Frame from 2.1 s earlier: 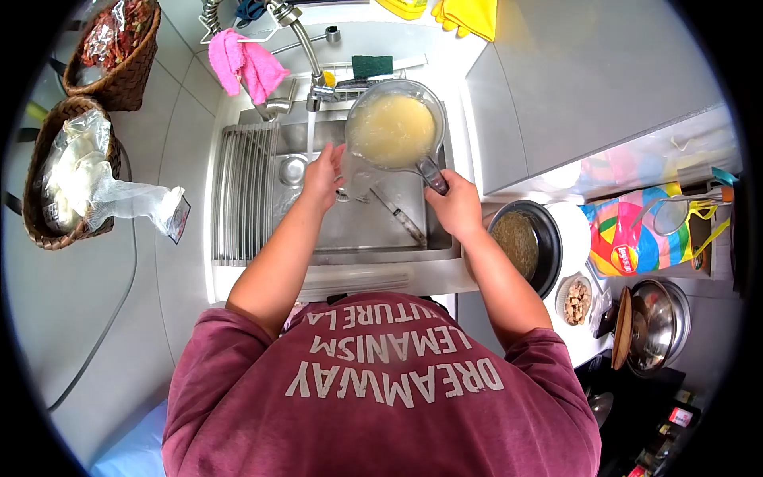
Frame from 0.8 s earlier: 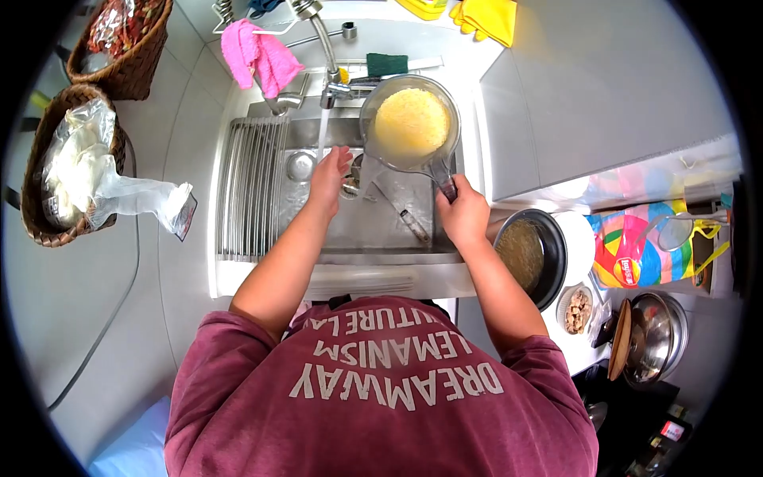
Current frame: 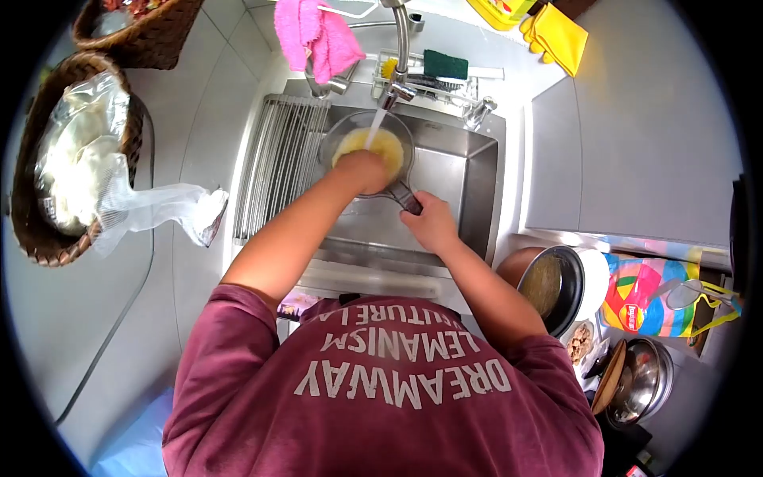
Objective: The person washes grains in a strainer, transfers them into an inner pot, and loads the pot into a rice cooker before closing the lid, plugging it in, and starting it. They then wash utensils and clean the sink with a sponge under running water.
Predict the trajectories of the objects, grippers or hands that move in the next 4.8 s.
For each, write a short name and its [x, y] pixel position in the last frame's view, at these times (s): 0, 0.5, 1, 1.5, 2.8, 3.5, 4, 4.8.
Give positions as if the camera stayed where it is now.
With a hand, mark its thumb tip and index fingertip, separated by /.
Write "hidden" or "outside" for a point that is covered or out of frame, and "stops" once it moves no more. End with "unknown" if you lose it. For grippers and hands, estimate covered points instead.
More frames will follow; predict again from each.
clear plastic scoop with handle: [368, 151] [361, 155] [365, 154] [365, 155] [390, 161] [482, 145] [490, 151] [501, 144]
left hand: [379, 173]/[374, 166] [374, 158]/[365, 153] [391, 178]/[382, 172] [365, 174]/[371, 162] [356, 127]/[356, 127] [396, 145]/[414, 156] [402, 147]/[421, 155] [407, 141]/[418, 142]
right hand: [404, 213]/[412, 208] [395, 216]/[403, 208] [398, 218]/[406, 212] [395, 218]/[403, 212] [418, 227]/[424, 224] [495, 221]/[503, 221] [505, 225]/[513, 222] [518, 223]/[529, 220]

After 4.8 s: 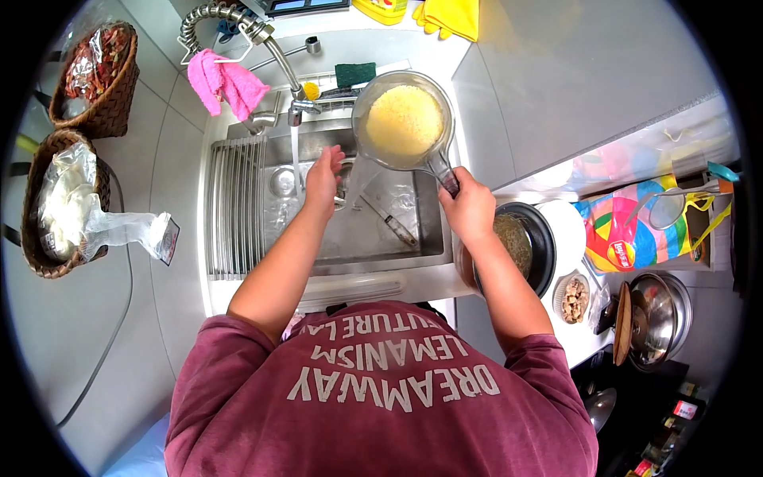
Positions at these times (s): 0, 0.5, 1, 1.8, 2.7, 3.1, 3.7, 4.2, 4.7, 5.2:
clear plastic scoop with handle: [403, 122] [356, 145] [300, 165] [303, 167] [298, 166] [306, 164] [301, 166] [308, 164] [348, 152] [388, 129]
left hand: [325, 148]/[340, 148] [305, 168]/[305, 155] [324, 184]/[317, 185] [296, 178]/[307, 153] [318, 168]/[300, 160] [308, 182]/[302, 164] [309, 164]/[315, 153] [281, 137]/[285, 128] [291, 167]/[311, 171] [313, 153]/[335, 155]
right hand: [443, 189]/[454, 183] [393, 203]/[403, 201] [344, 214]/[350, 207] [341, 213]/[347, 206] [337, 215]/[343, 208] [341, 215]/[347, 211] [338, 215]/[344, 209] [346, 212]/[354, 209] [385, 208]/[394, 207] [420, 192]/[431, 191]

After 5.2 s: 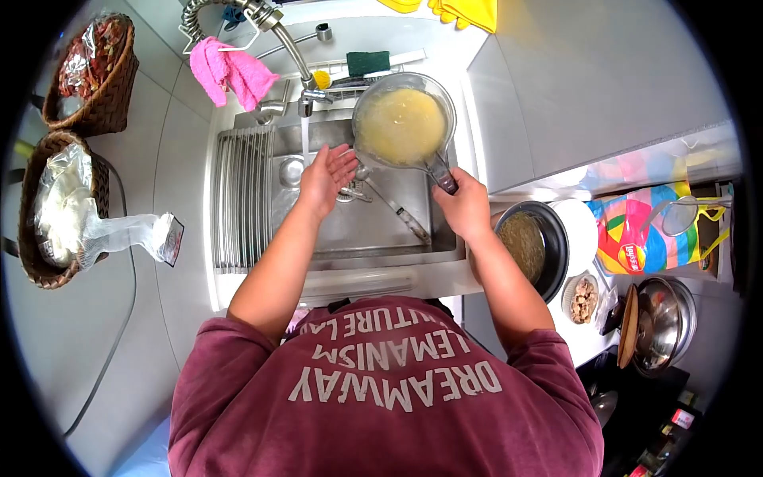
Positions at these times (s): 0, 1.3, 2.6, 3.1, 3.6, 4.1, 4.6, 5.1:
clear plastic scoop with handle: [404, 122] [342, 152] [445, 227] [548, 351] [434, 396] [297, 455] outside [226, 459]
black rice cooker inner pot: hidden hidden hidden hidden [216, 421] [216, 421] [216, 421] [228, 410]
left hand: [324, 145]/[347, 147] [282, 153]/[279, 146] [395, 214]/[402, 208] [521, 342]/[519, 322] [393, 405]/[399, 383] [284, 467]/[280, 452] outside [241, 460]/[243, 451]
right hand: [437, 189]/[447, 188] [376, 208]/[385, 210] [474, 304]/[481, 296] [545, 400]/[549, 392] [472, 422]/[482, 416] [361, 453]/[360, 447] outside [253, 460]/[244, 453]

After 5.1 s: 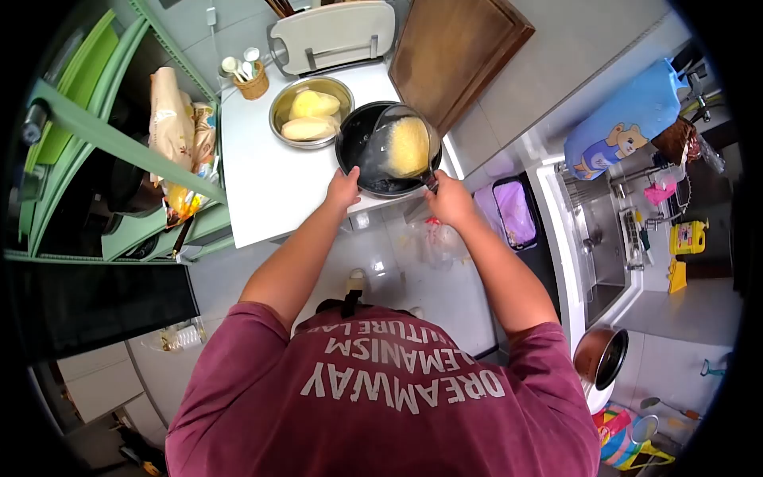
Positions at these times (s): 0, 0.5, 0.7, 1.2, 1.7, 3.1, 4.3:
clear plastic scoop with handle: [399, 144] [393, 144] [397, 148] [400, 144] [428, 142] [635, 268] [608, 219]
black rice cooker inner pot: [381, 150] [389, 152] [388, 152] [391, 151] [382, 153] [593, 235] [577, 220]
left hand: [357, 166]/[353, 169] [358, 169]/[352, 166] [357, 172]/[352, 167] [358, 175]/[353, 165] [365, 178]/[362, 170] [600, 249]/[593, 251] [598, 217]/[594, 214]
right hand: [428, 192]/[436, 180] [436, 195]/[430, 171] [440, 200]/[432, 174] [438, 200]/[432, 174] [427, 203]/[427, 192] [634, 303]/[635, 299] [644, 211]/[640, 203]

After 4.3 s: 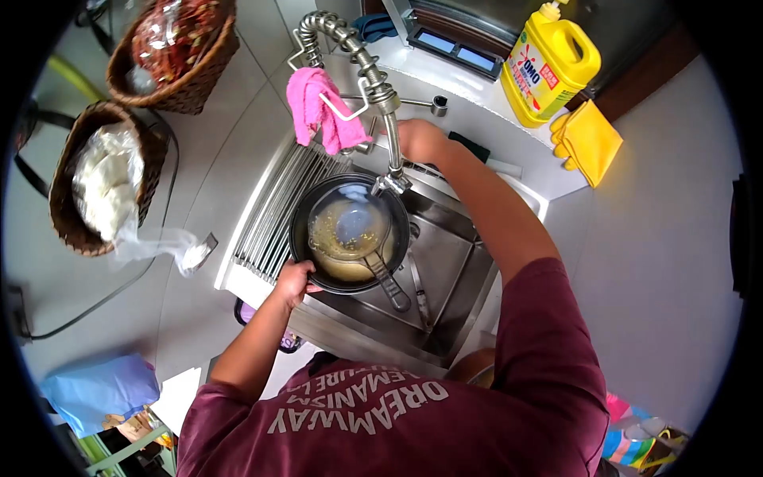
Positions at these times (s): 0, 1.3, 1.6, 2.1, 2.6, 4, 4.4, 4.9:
clear plastic scoop with handle: [351, 227] [356, 235] [362, 237] [359, 256] [358, 264] [390, 235] [401, 238] [416, 250]
black rice cooker inner pot: [349, 235] [365, 239] [362, 241] [359, 234] [358, 239] [375, 237] [366, 246] [370, 245]
left hand: [312, 266]/[313, 258] [334, 266]/[338, 251] [329, 266]/[334, 252] [328, 262]/[333, 253] [328, 265]/[331, 254] [343, 261]/[347, 252] [331, 270]/[336, 263] [338, 272]/[344, 266]
right hand: [400, 139]/[384, 135] [382, 290]/[394, 289] [385, 303]/[395, 304] [392, 316]/[402, 320] [395, 323]/[403, 327] [404, 302]/[417, 298] [420, 309]/[432, 304] [435, 335]/[441, 335]

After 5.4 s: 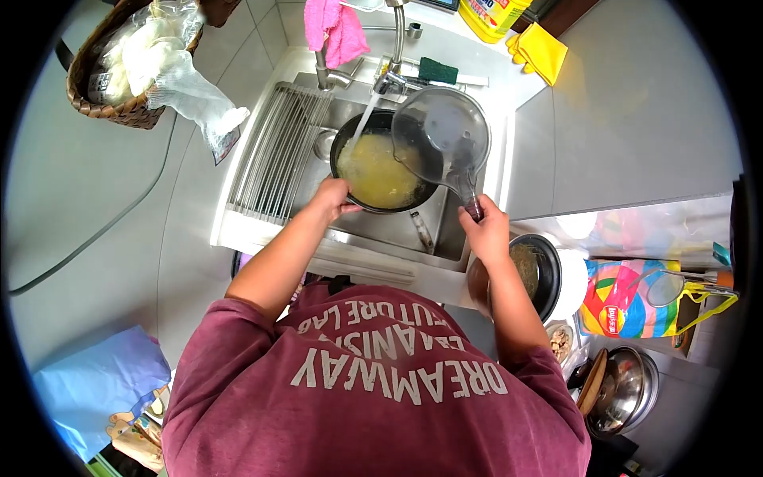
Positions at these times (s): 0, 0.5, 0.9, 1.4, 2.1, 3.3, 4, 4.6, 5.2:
clear plastic scoop with handle: [441, 135] [457, 128] [446, 124] [442, 124] [443, 128] [463, 125] stops
black rice cooker inner pot: [384, 162] [394, 160] [350, 152] [336, 148] [339, 150] [363, 145] stops
left hand: [354, 186]/[357, 183] [359, 183]/[362, 178] [320, 184]/[322, 179] [310, 181]/[313, 179] [311, 183]/[314, 182] [331, 177]/[329, 169] [334, 175]/[336, 170] [332, 179]/[329, 168] [331, 180]/[328, 169]
right hand: [463, 209]/[474, 214] [468, 201]/[477, 207] [451, 191]/[457, 199] [447, 185]/[452, 193] [450, 188]/[455, 196] [462, 185]/[466, 192] stops

